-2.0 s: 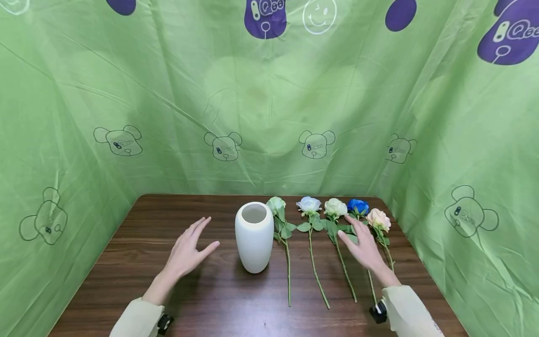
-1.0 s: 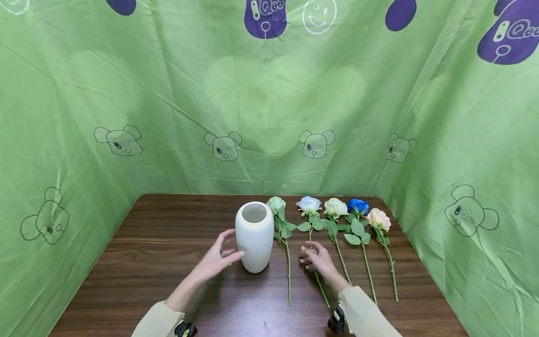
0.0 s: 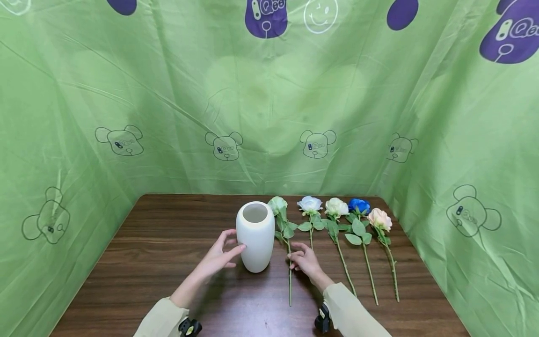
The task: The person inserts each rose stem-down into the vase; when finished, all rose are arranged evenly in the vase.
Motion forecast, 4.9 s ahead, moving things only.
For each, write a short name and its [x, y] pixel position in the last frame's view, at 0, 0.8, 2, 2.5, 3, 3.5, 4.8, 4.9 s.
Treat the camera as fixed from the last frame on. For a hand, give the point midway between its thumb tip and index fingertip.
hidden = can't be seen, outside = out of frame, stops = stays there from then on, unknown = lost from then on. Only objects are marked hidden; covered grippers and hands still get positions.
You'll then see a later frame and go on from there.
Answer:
pale green rose: [278, 206] [302, 179] [365, 115] [289, 89] [230, 112] [219, 135] [236, 170] [236, 170]
right hand: [290, 252] [303, 242] [315, 183] [278, 185] [262, 201] [259, 210] [313, 221] [314, 225]

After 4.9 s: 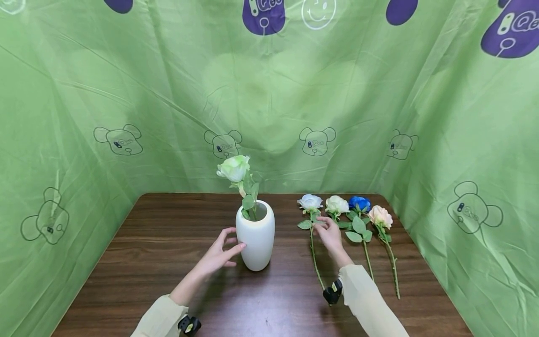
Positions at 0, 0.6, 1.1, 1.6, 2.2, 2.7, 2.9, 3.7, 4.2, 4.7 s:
pale blue rose: [310, 202] [310, 202] [310, 202] [310, 202] [303, 202] [310, 174] [309, 165] [358, 132] [378, 126] [315, 113]
right hand: [314, 223] [312, 238] [314, 240] [311, 242] [309, 237] [304, 222] [304, 214] [320, 177] [324, 159] [280, 176]

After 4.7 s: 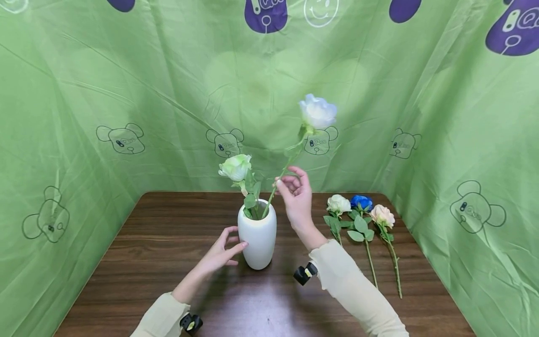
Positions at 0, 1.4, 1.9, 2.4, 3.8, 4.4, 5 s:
pale blue rose: [318, 112] [261, 167] stops
cream white rose: [339, 204] [339, 204] [339, 204] [339, 204] [335, 201] [330, 181] [338, 150]
right hand: [282, 175] [287, 206] [316, 221] [340, 230] [337, 240] [331, 230] [327, 214]

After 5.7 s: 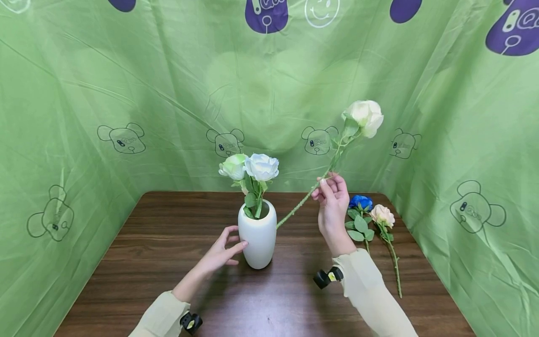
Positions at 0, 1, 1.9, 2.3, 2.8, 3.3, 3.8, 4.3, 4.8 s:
cream white rose: [365, 118] [259, 110] [205, 168] [213, 177] [224, 187] [229, 185] stops
right hand: [325, 177] [264, 195] [253, 211] [248, 197] [240, 202] [256, 199] [302, 203] [336, 217] [363, 231]

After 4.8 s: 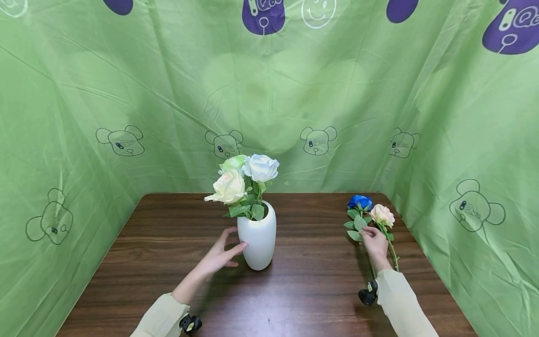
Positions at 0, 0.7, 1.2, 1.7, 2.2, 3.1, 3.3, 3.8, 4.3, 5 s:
deep blue rose: [360, 203] [360, 203] [354, 201] [349, 177] [337, 153] [368, 107] [384, 101] [352, 97] [244, 124] [237, 171]
right hand: [363, 231] [367, 247] [363, 245] [349, 231] [337, 221] [318, 185] [319, 173] [292, 177] [262, 206] [270, 193]

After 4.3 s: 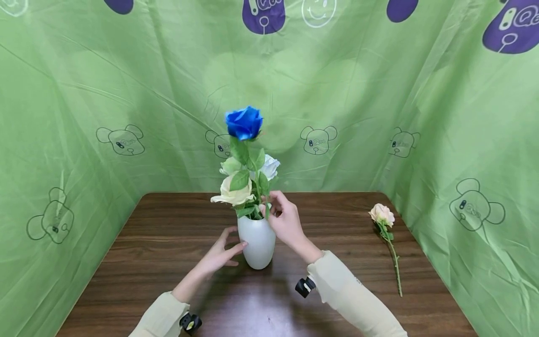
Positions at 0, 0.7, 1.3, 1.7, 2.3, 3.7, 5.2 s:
deep blue rose: [244, 124] [237, 170] [234, 174] [252, 158] [249, 168] [255, 175] [255, 175]
right hand: [262, 205] [271, 193] [248, 201] [255, 191] [253, 197] [341, 218] [384, 246]

